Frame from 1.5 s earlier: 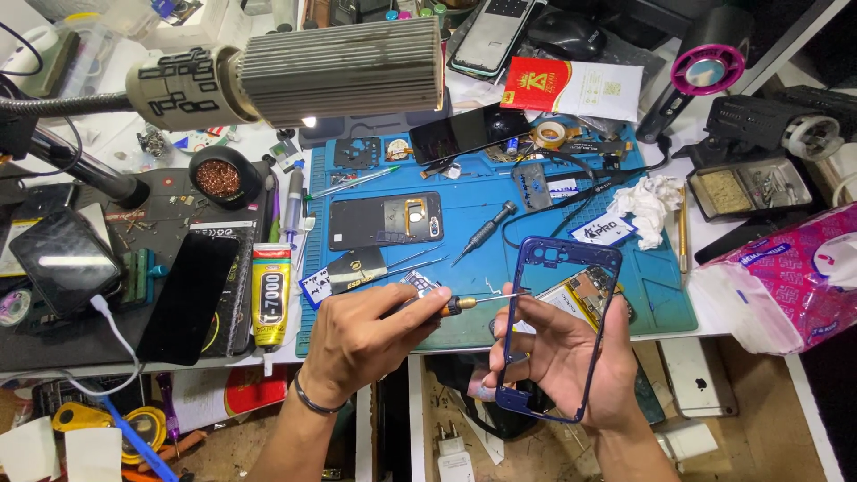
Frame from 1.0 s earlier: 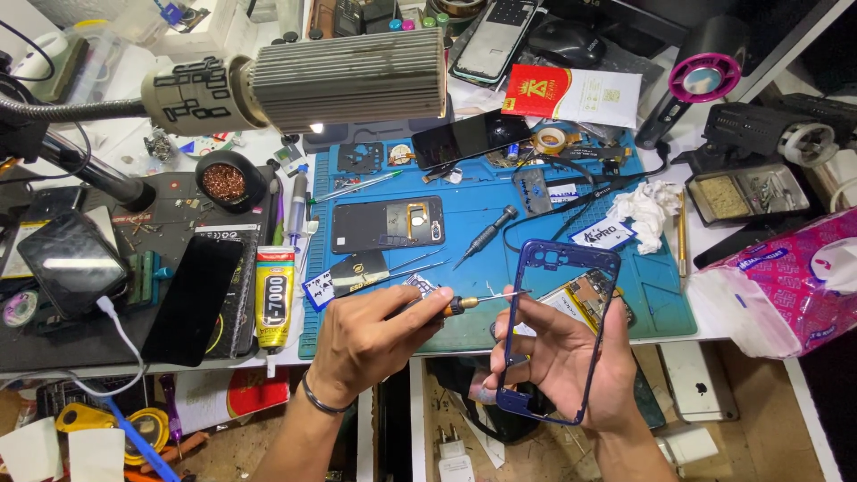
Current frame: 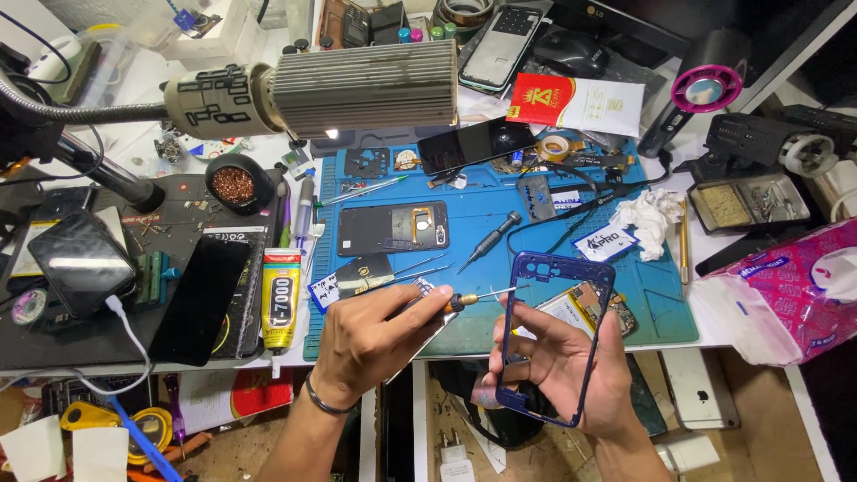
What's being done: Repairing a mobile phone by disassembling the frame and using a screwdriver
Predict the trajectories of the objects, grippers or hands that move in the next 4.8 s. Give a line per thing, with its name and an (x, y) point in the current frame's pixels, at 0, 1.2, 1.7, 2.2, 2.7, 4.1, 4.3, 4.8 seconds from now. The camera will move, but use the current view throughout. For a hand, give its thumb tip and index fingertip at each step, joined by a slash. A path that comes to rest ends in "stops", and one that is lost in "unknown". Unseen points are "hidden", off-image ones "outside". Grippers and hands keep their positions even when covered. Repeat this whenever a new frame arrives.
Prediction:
dark blue phone frame: (554, 340) (585, 325) (581, 329) (587, 328) (585, 331) stops
orange and black screwdriver: (462, 301) (505, 329) (501, 329) stops
left hand: (445, 311)/(449, 294) (488, 361)/(500, 310) stops
right hand: (613, 312)/(509, 306) (649, 326)/(552, 275) (643, 322)/(547, 281) (652, 325)/(556, 276) (655, 327)/(551, 279) (652, 322)/(549, 281) stops

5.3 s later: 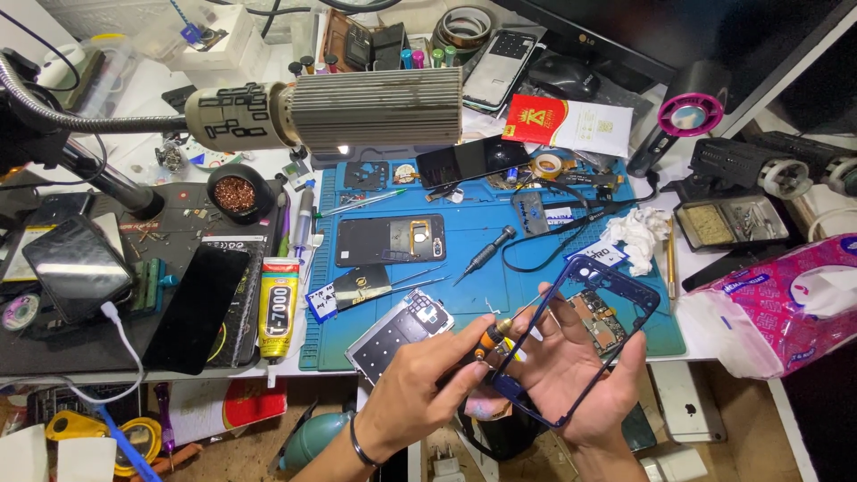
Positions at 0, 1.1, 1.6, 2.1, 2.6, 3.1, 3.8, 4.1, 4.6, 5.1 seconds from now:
dark blue phone frame: (576, 341) (575, 345) (573, 343) (576, 339) (566, 343) (557, 349) (567, 344) (564, 346) (560, 347) (568, 341)
orange and black screwdriver: (493, 337) (491, 335) (492, 337) (490, 332) (483, 327) (473, 315) (480, 328) (478, 325) (474, 320) (481, 334)
left hand: (478, 367)/(490, 320) (477, 365)/(488, 318) (477, 366)/(489, 318) (475, 362)/(485, 316) (467, 350)/(478, 312) (457, 341)/(465, 301) (457, 348)/(473, 314) (458, 343)/(472, 311) (456, 338)/(470, 306) (459, 348)/(476, 322)
right hand: (642, 333)/(546, 289) (638, 334)/(539, 294) (638, 332)/(537, 290) (640, 323)/(551, 287) (631, 324)/(532, 297) (616, 321)/(521, 307) (629, 318)/(526, 289) (624, 320)/(523, 294) (618, 317)/(515, 296) (632, 312)/(529, 283)

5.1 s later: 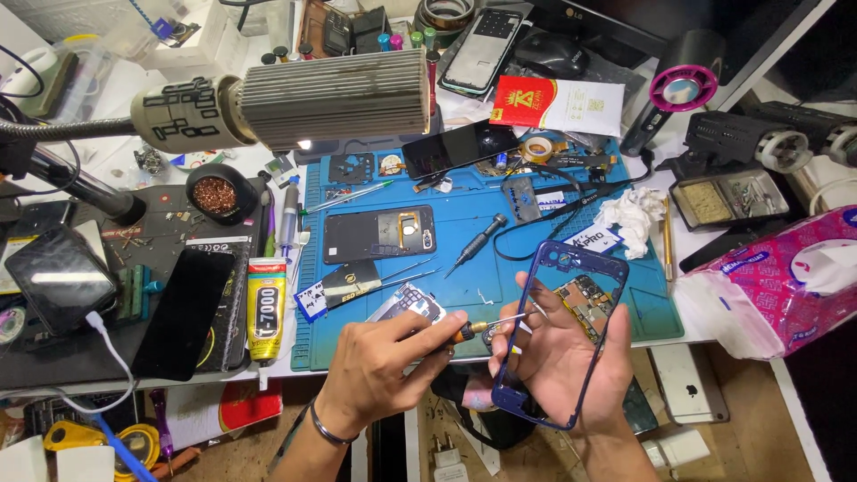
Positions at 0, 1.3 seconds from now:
dark blue phone frame: (560, 335) (545, 348)
orange and black screwdriver: (470, 331) (454, 314)
left hand: (448, 346)/(464, 319) (436, 331)/(445, 299)
right hand: (625, 303)/(518, 276) (602, 311)/(498, 306)

